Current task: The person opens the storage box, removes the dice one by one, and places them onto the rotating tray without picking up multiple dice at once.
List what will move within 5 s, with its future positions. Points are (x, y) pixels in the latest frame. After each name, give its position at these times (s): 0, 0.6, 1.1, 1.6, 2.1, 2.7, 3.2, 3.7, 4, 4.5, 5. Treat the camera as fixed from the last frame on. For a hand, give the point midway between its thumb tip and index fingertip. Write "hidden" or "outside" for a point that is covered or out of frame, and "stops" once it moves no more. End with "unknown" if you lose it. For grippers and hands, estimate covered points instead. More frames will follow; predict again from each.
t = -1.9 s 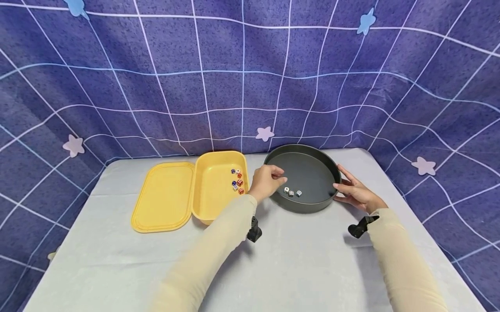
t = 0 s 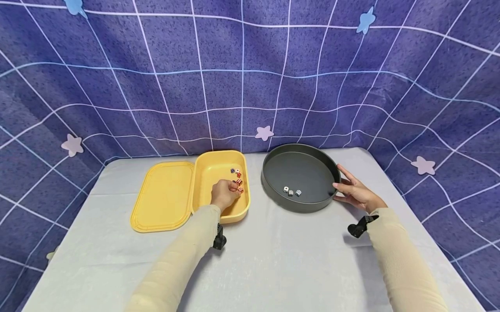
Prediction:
red die: (241, 190) (241, 189) (240, 189) (236, 184) (250, 173) (274, 171) (283, 175) (284, 176) (284, 177) (280, 185) (280, 185)
left hand: (234, 191) (236, 192) (235, 192) (231, 187) (244, 174) (269, 173) (278, 176) (278, 178) (278, 177) (272, 169) (243, 165)

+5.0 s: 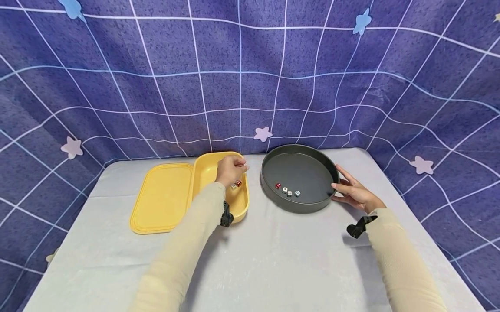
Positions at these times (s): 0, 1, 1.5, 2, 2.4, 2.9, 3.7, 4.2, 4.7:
white die: (234, 186) (234, 186) (234, 186) (233, 186) (230, 184) (235, 170) (285, 171) (292, 179) (293, 180)
left hand: (242, 166) (227, 189) (228, 189) (228, 189) (225, 187) (229, 173) (279, 172) (286, 180) (287, 181)

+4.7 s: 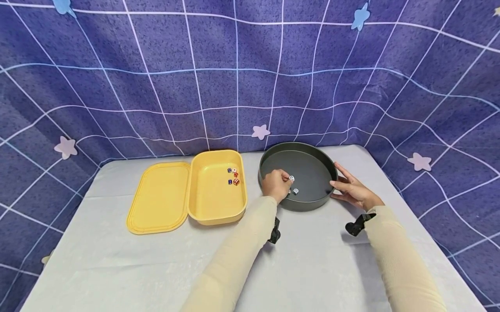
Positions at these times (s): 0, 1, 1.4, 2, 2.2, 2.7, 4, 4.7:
left hand: (286, 179) (279, 172) (256, 165) (227, 170) (222, 174) (222, 182) (225, 184) (219, 183)

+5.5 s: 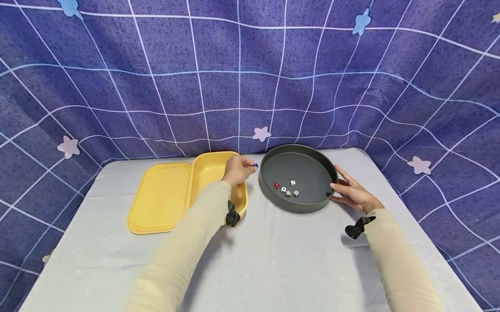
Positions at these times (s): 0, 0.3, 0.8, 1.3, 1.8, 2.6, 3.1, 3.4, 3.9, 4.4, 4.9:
dark blue die: (255, 165) (274, 168) (284, 174) (289, 177) (294, 188) stops
left hand: (250, 168) (268, 170) (279, 176) (284, 178) (283, 177) (248, 167) (232, 175) (230, 180) (233, 185) stops

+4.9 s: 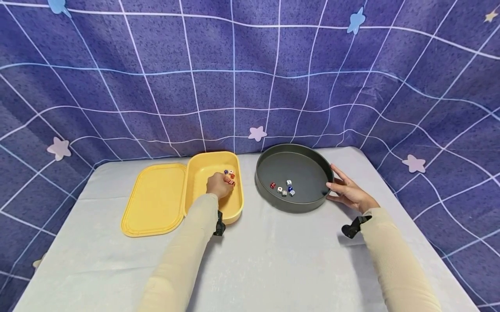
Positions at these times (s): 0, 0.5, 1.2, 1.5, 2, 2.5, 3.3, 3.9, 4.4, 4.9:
red die: (231, 182) (227, 180) (248, 167) (261, 169) (279, 174) (284, 180) (285, 185) stops
left hand: (227, 186) (221, 184) (242, 171) (257, 172) (274, 177) (279, 182) (277, 176) (263, 164) (229, 159) (214, 163)

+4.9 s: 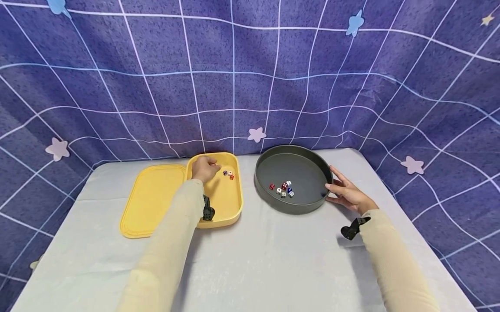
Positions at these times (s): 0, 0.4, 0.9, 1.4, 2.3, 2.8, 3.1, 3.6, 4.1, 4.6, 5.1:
small blue die: (225, 173) (225, 173) (225, 173) (225, 173) (225, 173) (221, 171) (218, 162) (242, 153) (270, 158) (281, 172) (282, 177)
left hand: (213, 164) (214, 168) (218, 172) (218, 174) (219, 175) (215, 173) (213, 164) (235, 154) (265, 160) (275, 174) (276, 179)

